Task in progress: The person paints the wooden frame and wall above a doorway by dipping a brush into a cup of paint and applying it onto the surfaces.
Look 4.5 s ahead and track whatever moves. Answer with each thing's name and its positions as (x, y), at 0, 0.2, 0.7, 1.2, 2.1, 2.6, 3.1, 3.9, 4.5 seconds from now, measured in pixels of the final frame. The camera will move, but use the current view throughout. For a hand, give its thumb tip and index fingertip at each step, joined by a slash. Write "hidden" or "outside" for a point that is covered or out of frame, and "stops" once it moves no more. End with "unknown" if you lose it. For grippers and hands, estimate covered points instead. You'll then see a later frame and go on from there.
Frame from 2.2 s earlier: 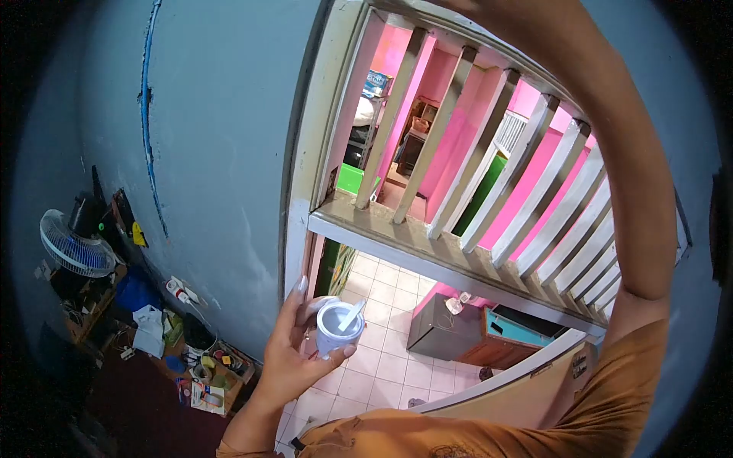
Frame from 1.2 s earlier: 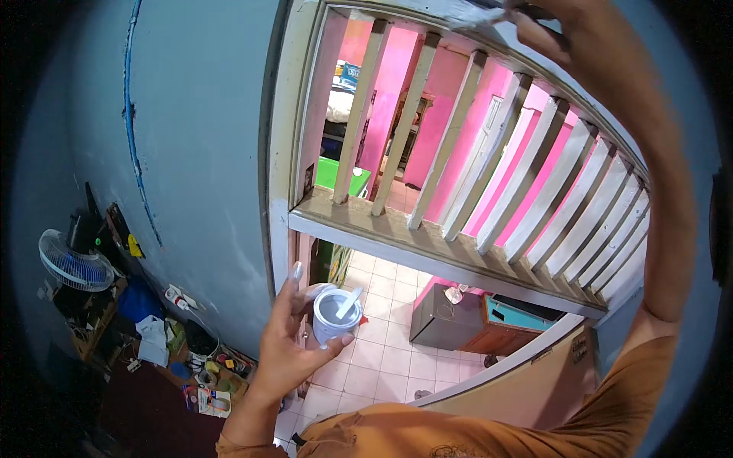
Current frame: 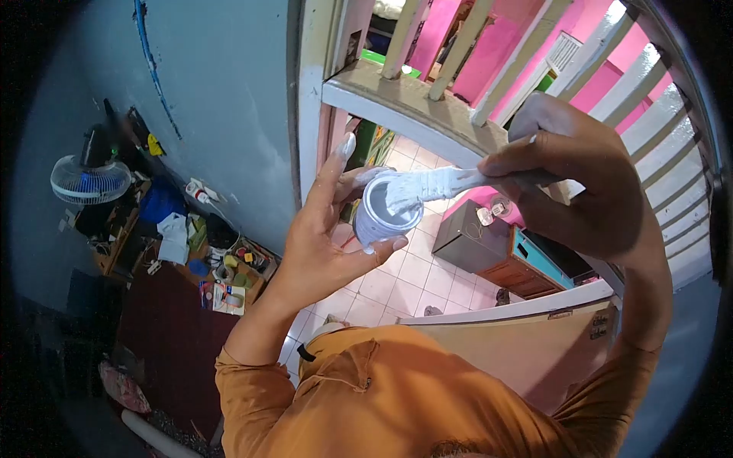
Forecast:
small paint cup with white stirrer: (388, 207) (383, 212) (394, 209) (376, 194) (353, 117) (346, 38) (369, 0) (303, 102) (304, 151)
paint-covered paintbrush: (458, 181) (436, 198) (443, 188) (444, 162) (457, 86) (471, 20) hidden hidden hidden
left hand: (398, 245)/(346, 137) (395, 247)/(344, 144) (404, 245)/(355, 140) (393, 232)/(333, 120) (379, 156)/(298, 51) (374, 58)/outside (395, 6)/outside (322, 126)/(257, 47) (327, 186)/(261, 85)
right hand: (518, 187)/(498, 167) (489, 200)/(456, 181) (484, 192)/(454, 177) (500, 158)/(485, 142) (533, 65)/(521, 90) (548, 26)/(539, 51) unknown

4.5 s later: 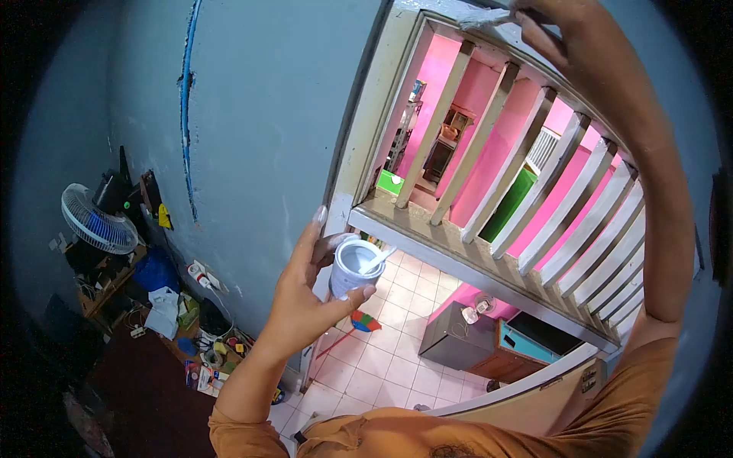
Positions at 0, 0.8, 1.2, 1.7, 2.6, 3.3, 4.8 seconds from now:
small paint cup with white stirrer: (356, 268) (389, 305) (419, 315) (452, 337) (491, 355) (482, 356) (397, 316)
paint-covered paintbrush: (502, 17) (616, 101) (644, 136) (647, 148) (700, 273) (691, 234) (422, 307)
left hand: (373, 294)/(322, 212) (399, 333)/(360, 250) (422, 340)/(394, 263) (450, 359)/(434, 285) (490, 377)/(484, 314) (480, 375)/(474, 316) (401, 340)/(370, 273)
right hand: (505, 12)/(526, 23) (569, 47)/(577, 53) (666, 160)/(663, 136) (668, 171)/(668, 159) (706, 288)/(707, 281) (696, 254)/(698, 240) (445, 306)/(433, 295)

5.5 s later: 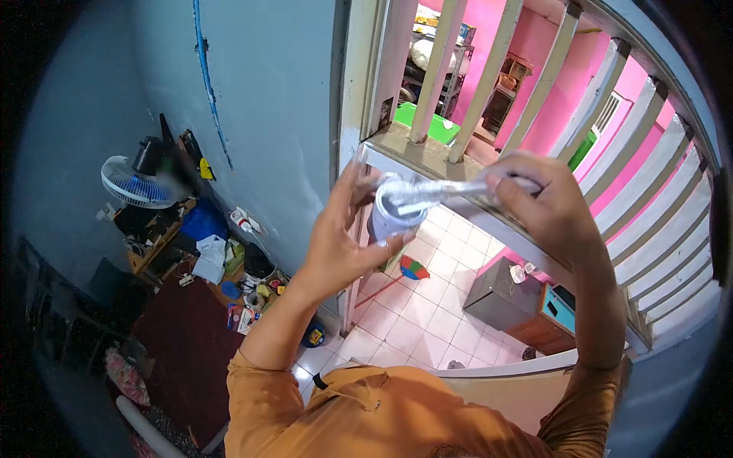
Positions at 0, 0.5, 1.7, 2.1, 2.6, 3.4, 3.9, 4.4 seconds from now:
small paint cup with white stirrer: (397, 211) (397, 158) (339, 139) (322, 204) (321, 239) (314, 251) (311, 259) (312, 265)
paint-covered paintbrush: (449, 189) (456, 133) outside (360, 3) outside outside (327, 124) (336, 87)
left hand: (407, 238)/(360, 151) (412, 183)/(358, 98) (354, 159)/(298, 91) (337, 228)/(285, 155) (334, 262)/(290, 193) (325, 274)/(285, 209) (322, 283)/(283, 219) (321, 283)/(288, 224)
right hand: (490, 183)/(484, 179) (512, 114)/(497, 135) outside outside outside outside (355, 150)/(339, 134) (367, 128)/(361, 117)

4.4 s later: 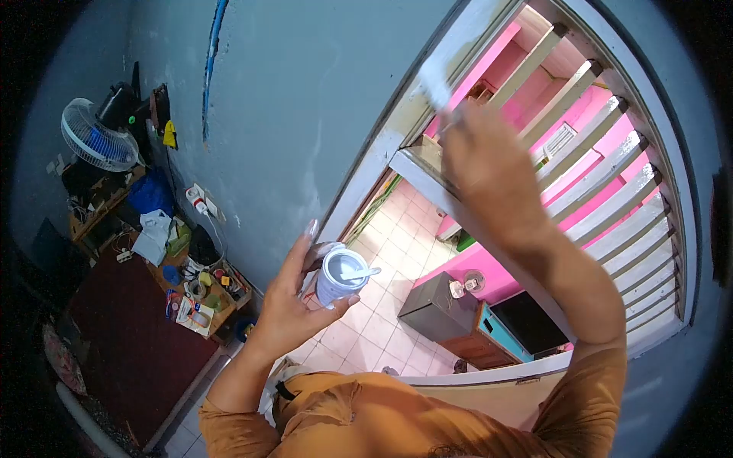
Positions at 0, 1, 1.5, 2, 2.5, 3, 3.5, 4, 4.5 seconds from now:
small paint cup with white stirrer: (342, 277) (345, 285) (349, 287) (344, 288) (345, 288) (354, 293) (359, 297) (363, 301) (367, 303)
paint-covered paintbrush: (440, 94) (408, 148) (404, 145) (383, 160) (439, 101) (454, 100) (450, 112) (479, 93) (506, 63)
left hand: (352, 299)/(313, 224) (354, 307)/(317, 236) (355, 311)/(321, 238) (354, 309)/(317, 244) (354, 310)/(323, 242) (359, 318)/(333, 245) (361, 321)/(338, 252) (369, 322)/(342, 256) (375, 327)/(348, 258)
right hand: (458, 148)/(458, 136) (424, 150)/(431, 145) (420, 131)/(427, 134) (392, 144)/(399, 155) (459, 90)/(466, 96) (463, 142)/(461, 117) (474, 163)/(467, 131) (496, 137)/(493, 110) (525, 95)/(527, 70)

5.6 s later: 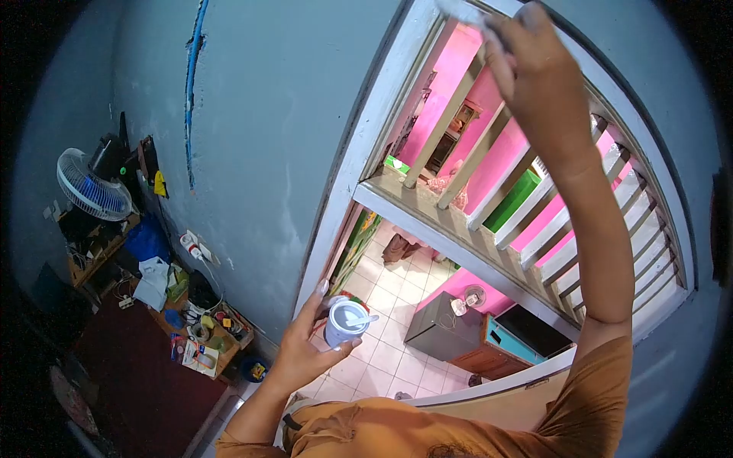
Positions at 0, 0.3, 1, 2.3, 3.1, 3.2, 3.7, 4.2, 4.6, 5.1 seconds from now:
small paint cup with white stirrer: (346, 324) (346, 324) (347, 326) (351, 331) (358, 332) (363, 332) (369, 334) (371, 333) (370, 331) (365, 331)
paint-covered paintbrush: (474, 17) (464, 30) (382, 183) (374, 175) (496, 60) (502, 41) (498, 37) (447, 98) (432, 119) (411, 181)
left hand: (356, 346)/(324, 283) (355, 346)/(322, 283) (354, 347)/(323, 286) (362, 349)/(325, 290) (372, 352)/(335, 291) (373, 353)/(339, 292) (380, 354)/(347, 291) (382, 353)/(349, 294) (379, 352)/(349, 291) (376, 349)/(343, 293)
right hand: (487, 46)/(491, 29) (477, 64)/(482, 46) (403, 199)/(401, 179) (408, 195)/(409, 186) (502, 94)/(501, 84) (513, 70)/(508, 66) (507, 72)/(504, 70) (454, 130)/(460, 126) (452, 136)/(452, 132) (425, 192)/(425, 184)

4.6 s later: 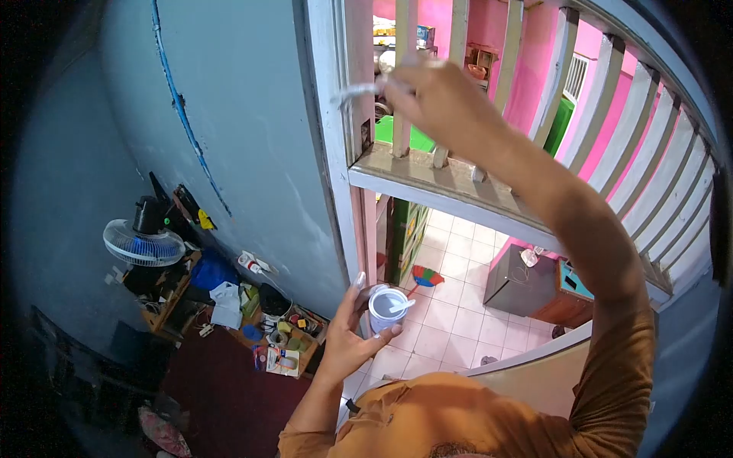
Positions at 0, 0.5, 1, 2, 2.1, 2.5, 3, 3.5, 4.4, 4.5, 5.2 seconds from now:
small paint cup with white stirrer: (387, 310) (382, 312) (383, 312) (385, 312) (386, 314) (393, 312) (397, 311) (393, 293) (435, 291) (438, 292) (447, 289)
paint-covered paintbrush: (366, 89) (375, 156) (365, 164) (377, 94) (380, 118) outside outside (487, 35) (467, 283) (465, 285) (488, 275)
right hand: (393, 97)/(397, 92) (391, 163)/(394, 153) (380, 158)/(385, 152) (395, 103)/(401, 110) (398, 112)/(406, 118) (410, 4)/(410, 8) (394, 9)/outside (512, 56)/(506, 36) (493, 289)/(483, 276) (485, 288)/(476, 275) (518, 272)/(515, 267)

